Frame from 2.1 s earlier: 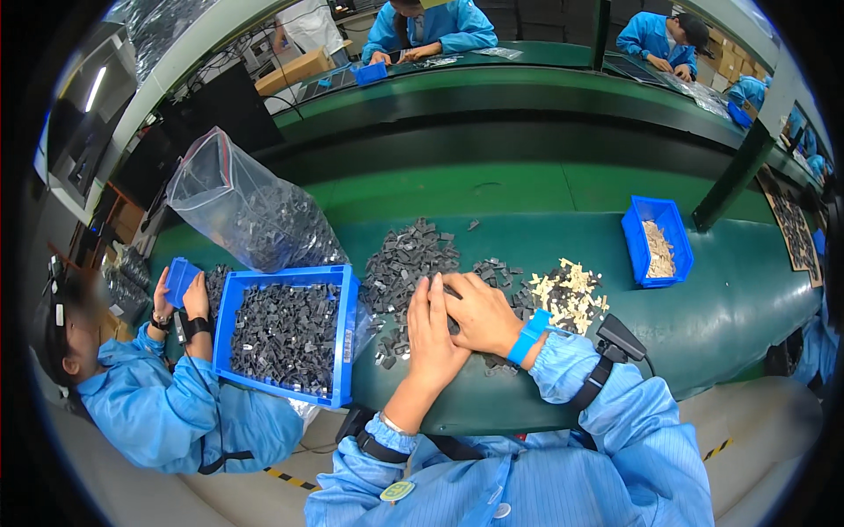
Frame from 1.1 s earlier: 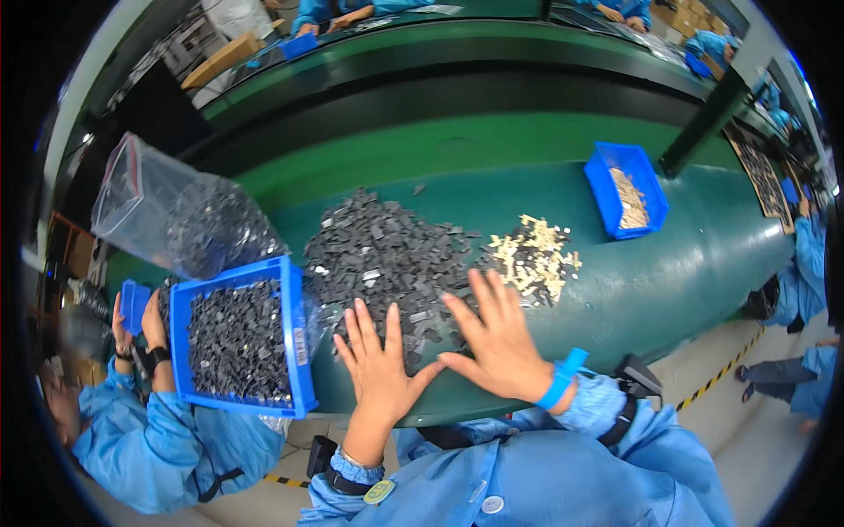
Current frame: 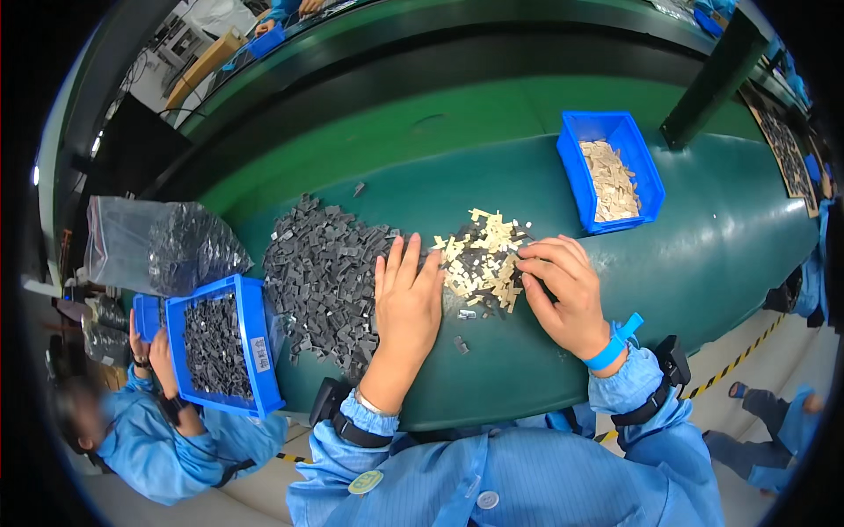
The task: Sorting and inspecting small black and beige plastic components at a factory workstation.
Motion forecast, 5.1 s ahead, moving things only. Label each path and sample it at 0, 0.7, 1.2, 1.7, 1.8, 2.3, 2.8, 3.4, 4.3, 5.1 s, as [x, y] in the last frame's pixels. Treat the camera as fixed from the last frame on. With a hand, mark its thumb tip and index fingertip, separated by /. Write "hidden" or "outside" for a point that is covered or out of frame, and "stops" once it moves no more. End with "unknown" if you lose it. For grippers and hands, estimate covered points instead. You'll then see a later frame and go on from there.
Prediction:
pile of beige and black adhesive pieces: [483, 261] [467, 262] [482, 254] [485, 258] [483, 266] [476, 299] [477, 309] stops
small blue bin of beige paper scraps: [609, 173] [609, 173] [609, 173] [609, 173] [609, 173] [609, 173] [609, 173] [594, 172] [567, 209] [567, 209]
left hand: [441, 275]/[436, 250] [390, 280]/[388, 267] [441, 340]/[451, 320] [461, 372]/[472, 342] [465, 362]/[476, 331] [410, 343]/[412, 316] [406, 335]/[406, 311] [411, 332]/[414, 312] [401, 387]/[344, 331] [411, 373]/[363, 318]
right hand: [530, 277]/[527, 266] [503, 266]/[499, 250] [469, 284]/[452, 268] [489, 290]/[470, 270] [489, 276]/[474, 246] [468, 320]/[456, 288] [492, 284]/[486, 257] [584, 217]/[590, 190] [442, 342]/[412, 308] [314, 221]/[310, 190]

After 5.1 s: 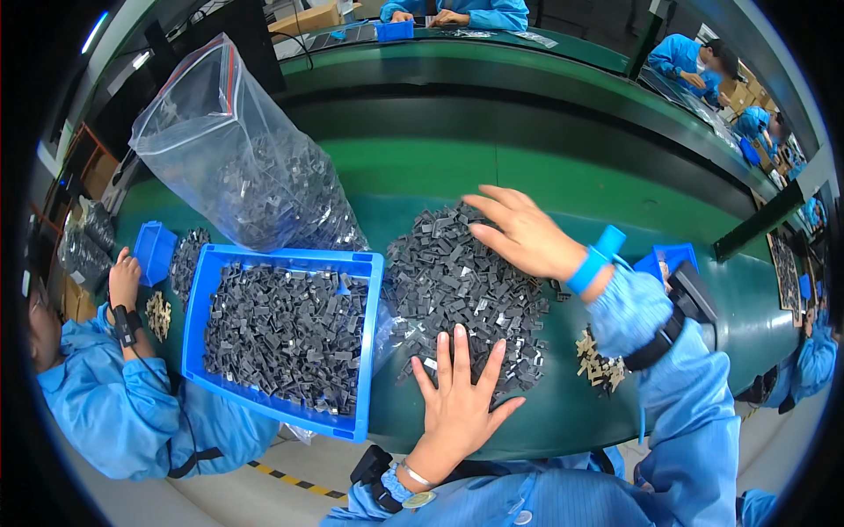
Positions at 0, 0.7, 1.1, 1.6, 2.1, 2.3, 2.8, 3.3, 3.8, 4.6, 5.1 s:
pile of dark gray plastic parts: [464, 292] [462, 309] [475, 306] stops
small black adhesive flex strip: hidden hidden hidden hidden hidden hidden [627, 360] [620, 373] [617, 374] [603, 384] [606, 382]
left hand: [520, 403]/[500, 343] [512, 403]/[490, 342] [481, 416]/[440, 346] [496, 398]/[456, 332] [490, 406]/[477, 361] [493, 415]/[482, 372] [527, 421]/[527, 390] [619, 377]/[622, 374] [612, 379]/[616, 382] [604, 389]/[602, 392] [601, 388]/[602, 384]
right hand: [476, 233]/[471, 200] [477, 275]/[471, 229] [704, 409]/[707, 389] [604, 400]/[609, 385] [596, 398]/[605, 379] [591, 404]/[602, 389] [629, 370]/[635, 363] [624, 385]/[631, 372] [631, 372]/[630, 356] [615, 384]/[618, 377] [614, 391]/[621, 377]

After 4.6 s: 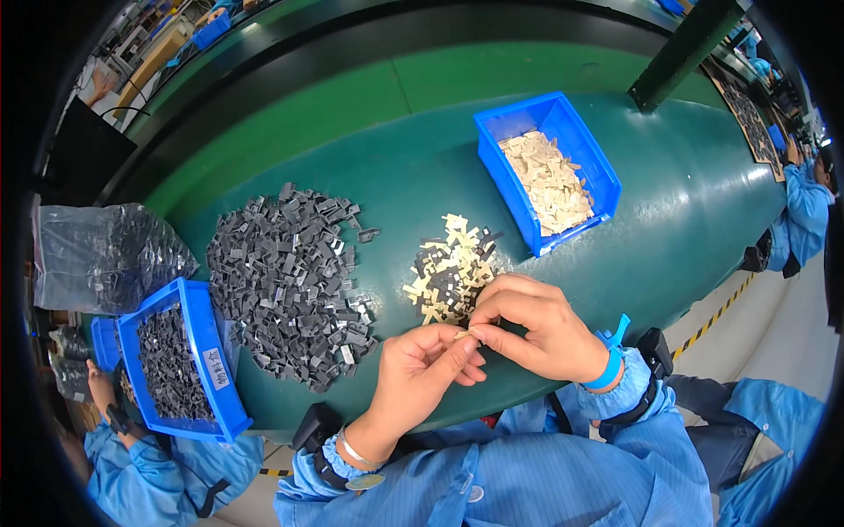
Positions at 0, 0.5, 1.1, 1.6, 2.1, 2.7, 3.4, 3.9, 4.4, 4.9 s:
small blue bin of beige paper scraps: [547, 174] [547, 174] [547, 174] [547, 174] [547, 174] [547, 174] [547, 174] [565, 191] [575, 223] [575, 223]
small black adhesive flex strip: [466, 333] [463, 333] [461, 332] [457, 335] [451, 346] [446, 347] [380, 340] [409, 335] [413, 410] [401, 438]
left hand: [471, 340]/[478, 341] [461, 342]/[469, 332] [457, 345]/[464, 336] [446, 345]/[459, 338] [441, 353]/[446, 341] [445, 360]/[443, 341] [373, 349]/[382, 342] [390, 339]/[401, 333] [417, 417]/[412, 420] [402, 443]/[403, 452]
right hand: [482, 333]/[485, 322] [479, 344]/[474, 328] [498, 311]/[498, 306] [475, 342]/[466, 337] [468, 352]/[462, 349] [457, 357]/[443, 347] [588, 177]/[589, 170] [614, 196]/[616, 158] [463, 390]/[459, 387] [406, 438]/[415, 433]

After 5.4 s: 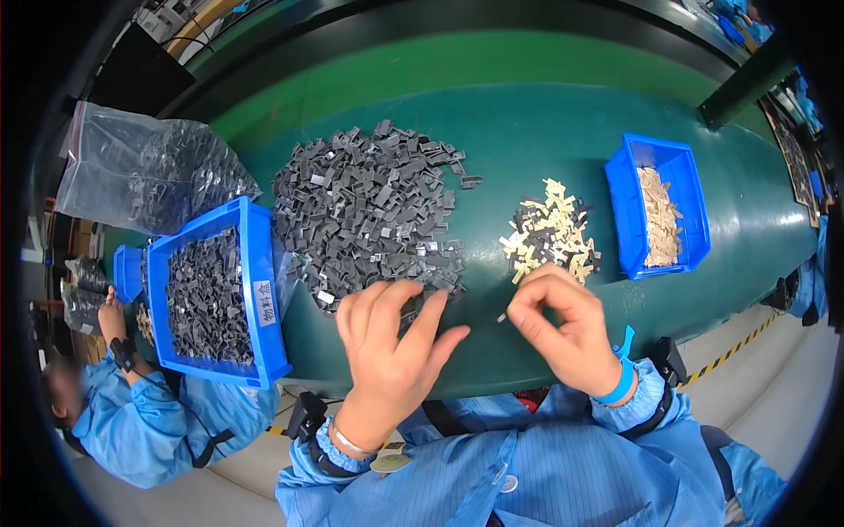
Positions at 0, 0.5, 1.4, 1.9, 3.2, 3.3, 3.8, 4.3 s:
small black adhesive flex strip: [504, 316] [532, 288] [533, 310] [536, 315] [510, 328] [510, 328] [507, 333] [510, 344]
left hand: [458, 336]/[441, 301] [465, 304]/[468, 289] [500, 346]/[498, 295] [489, 356]/[493, 324] [495, 358]/[495, 331] [495, 358]/[495, 331] [494, 361]/[497, 334] [495, 361]/[504, 327]
right hand: [513, 314]/[515, 311] [539, 296]/[537, 292] [514, 351]/[532, 305] [522, 351]/[537, 318] [513, 344]/[518, 332] [512, 346]/[518, 333] [509, 339]/[522, 323] [529, 337]/[518, 343]

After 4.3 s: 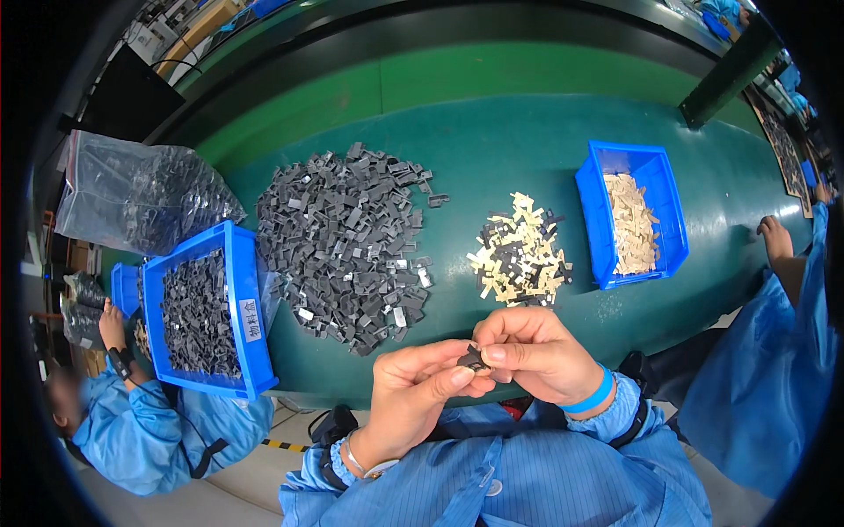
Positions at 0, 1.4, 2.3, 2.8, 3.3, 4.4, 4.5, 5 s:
small black adhesive flex strip: [475, 357] [224, 336] hidden hidden hidden hidden hidden hidden
small dark gray plastic housing: [471, 360] [224, 338] hidden hidden hidden hidden hidden hidden
small black adhesive flex strip: hidden [531, 298] [493, 320] [481, 343] [475, 331] [459, 334] [462, 336] [468, 336]
left hand: [461, 373]/[471, 340] [230, 361]/[224, 338] [475, 360]/[478, 321] [478, 350]/[489, 341] [466, 341]/[478, 338] [454, 340]/[453, 323] [456, 344]/[455, 326] [455, 350]/[468, 333]
right hand: [492, 350]/[483, 356] [538, 315]/[543, 300] [506, 328]/[509, 306] [496, 353]/[491, 329] [498, 335]/[486, 330] [479, 348]/[468, 343] [477, 348]/[466, 344] [480, 344]/[472, 340]

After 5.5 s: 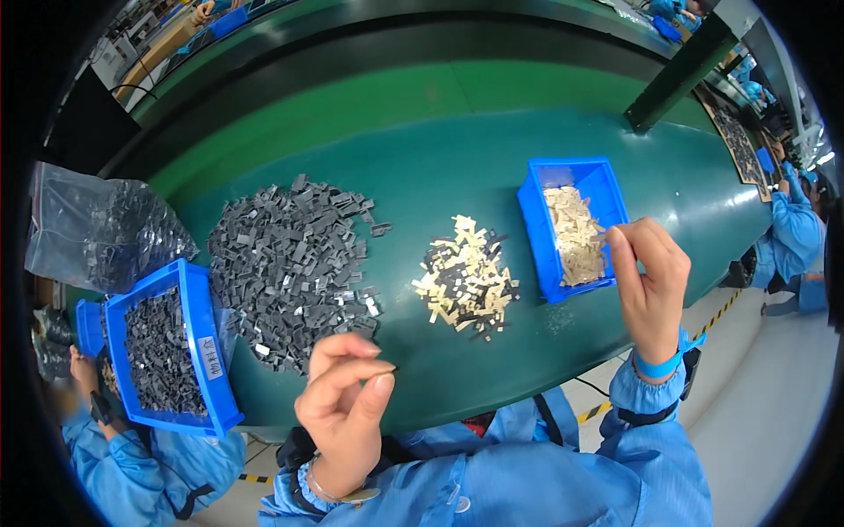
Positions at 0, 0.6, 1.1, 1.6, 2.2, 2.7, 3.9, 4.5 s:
small black adhesive flex strip: [388, 370] [454, 413] [438, 387] [466, 323] [426, 348] [451, 351] [436, 346] hidden
small dark gray plastic housing: hidden hidden hidden hidden [434, 361] [445, 377] [434, 361] hidden
left hand: [393, 380]/[388, 365] [442, 418]/[445, 419] [420, 388]/[401, 364] [383, 324]/[376, 306] [421, 373]/[422, 339] [430, 385]/[440, 340] [431, 379]/[424, 347] [410, 383]/[410, 360]
right hand: [613, 242]/[615, 240] [464, 393]/[463, 382] [450, 374]/[452, 368] [470, 328]/[475, 321] [429, 388]/[445, 349] [443, 391]/[449, 347] [444, 360]/[445, 349] [412, 370]/[422, 353]

